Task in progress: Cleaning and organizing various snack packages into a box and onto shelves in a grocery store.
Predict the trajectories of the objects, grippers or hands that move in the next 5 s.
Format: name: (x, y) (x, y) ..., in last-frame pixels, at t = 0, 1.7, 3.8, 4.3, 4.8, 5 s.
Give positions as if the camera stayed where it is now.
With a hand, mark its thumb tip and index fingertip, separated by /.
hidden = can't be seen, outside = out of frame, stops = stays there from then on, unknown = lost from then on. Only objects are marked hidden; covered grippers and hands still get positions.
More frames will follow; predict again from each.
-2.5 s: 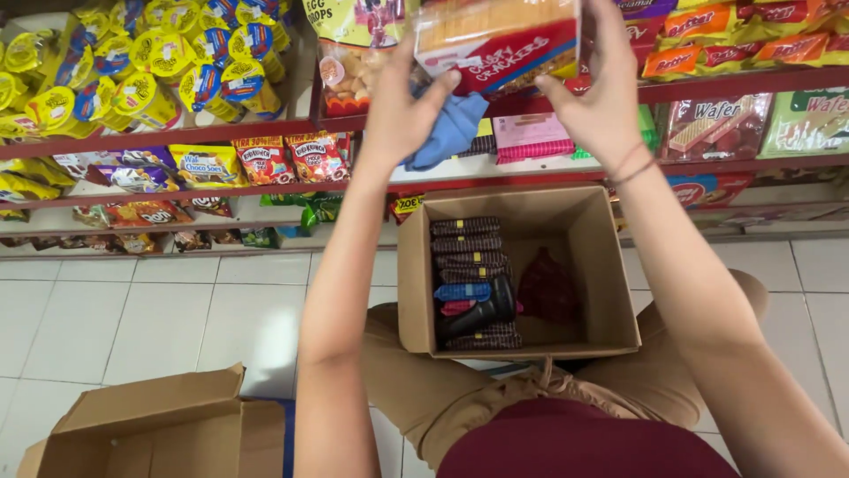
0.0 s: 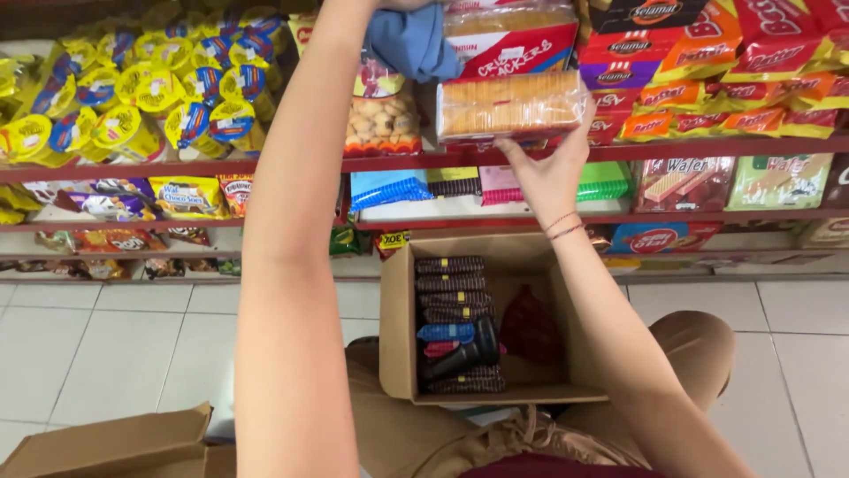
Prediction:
red and white Crispy Crackers pack: (511, 110) (497, 106) (505, 99) (519, 83) (515, 87) (510, 90)
blue cleaning cloth: (413, 42) hidden hidden (430, 30) (379, 68) (411, 177)
right hand: (498, 139)/(577, 84) (499, 137)/(568, 91) (495, 130)/(575, 93) (507, 114)/(569, 66) (506, 118)/(550, 73) (510, 127)/(548, 74)

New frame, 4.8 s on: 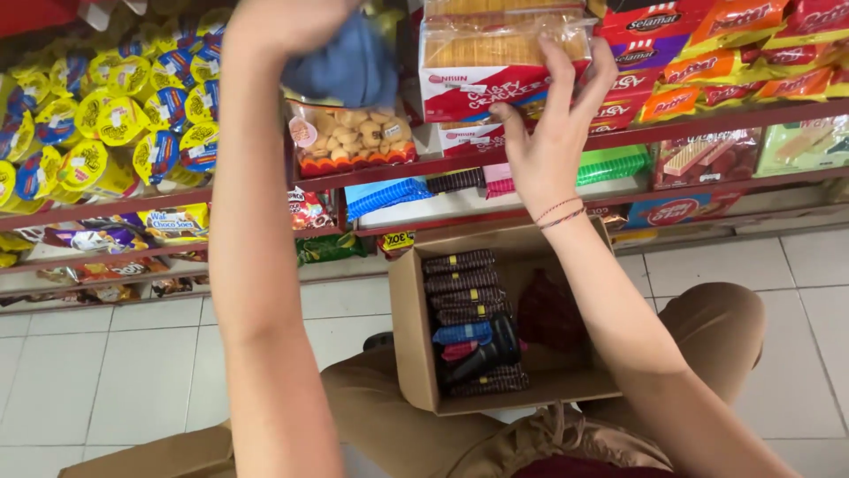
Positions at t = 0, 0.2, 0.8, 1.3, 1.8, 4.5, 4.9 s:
red and white Crispy Crackers pack: (504, 69) (498, 72) (512, 82) (500, 92) (494, 91) (498, 59) (519, 59)
red and white Crispy Crackers pack: (501, 8) hidden hidden hidden hidden outside outside
blue cleaning cloth: (342, 66) (396, 187) (447, 183) (456, 177) (456, 170) (381, 60) (430, 242)
left hand: (373, 25)/outside (440, 126)/(412, 114) (452, 129)/(427, 131) (469, 120)/(422, 88) (471, 122)/(411, 71) outside (401, 163)/(410, 138)
right hand: (498, 104)/(544, 50) (503, 113)/(542, 49) (515, 137)/(567, 61) (549, 117)/(593, 47) (528, 125)/(577, 49) (509, 120)/(529, 58) (508, 131)/(524, 69)

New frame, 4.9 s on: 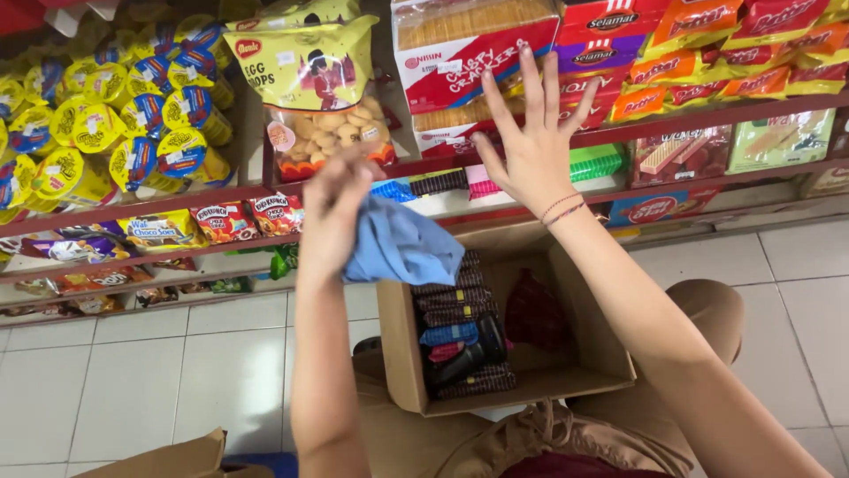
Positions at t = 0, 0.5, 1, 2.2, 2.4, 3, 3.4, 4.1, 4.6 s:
blue cleaning cloth: (402, 246) (435, 186) (441, 171) (436, 167) (434, 157) (452, 160) (443, 162) (416, 205) (545, 352)
left hand: (369, 170)/(377, 145) (434, 118)/(394, 66) (435, 109)/(397, 59) (434, 79)/(417, 84) (425, 73)/(415, 98) (456, 81)/(426, 70) (444, 81)/(407, 86) (390, 146)/(348, 118) (541, 410)/(540, 374)
right hand: (476, 136)/(484, 76) (488, 132)/(484, 83) (485, 137)/(475, 88) (499, 151)/(472, 104) (499, 152)/(468, 107) (464, 167)/(469, 114) (480, 164)/(466, 119) (478, 184)/(487, 133) (546, 333)/(534, 329)

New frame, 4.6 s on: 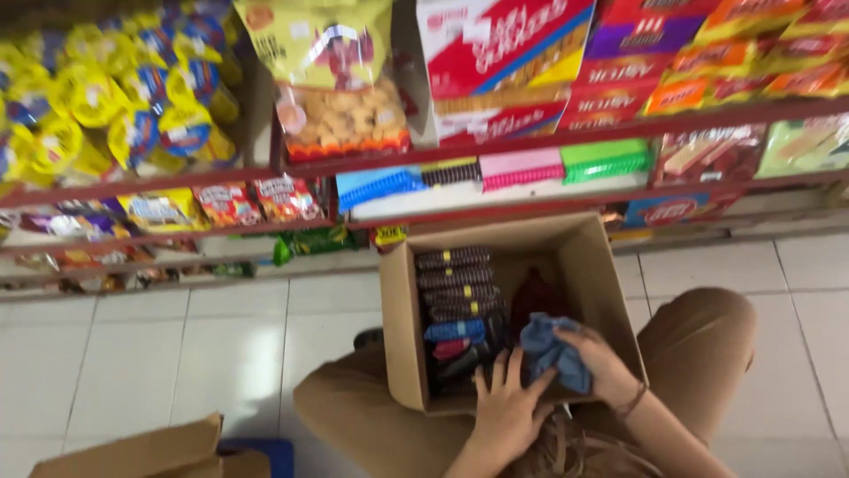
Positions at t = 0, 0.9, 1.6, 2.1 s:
blue cleaning cloth: (554, 351) (574, 323) (546, 388) (612, 394)
black handheld barcode scanner: (478, 352) (478, 352) (499, 326) (483, 315)
left hand: (550, 410)/(550, 372) (480, 356)/(486, 310) (481, 354)/(473, 312) (484, 343)/(464, 320)
right hand: (557, 330)/(544, 326) (577, 316)/(572, 311) (546, 395)/(548, 379) (611, 403)/(611, 389)

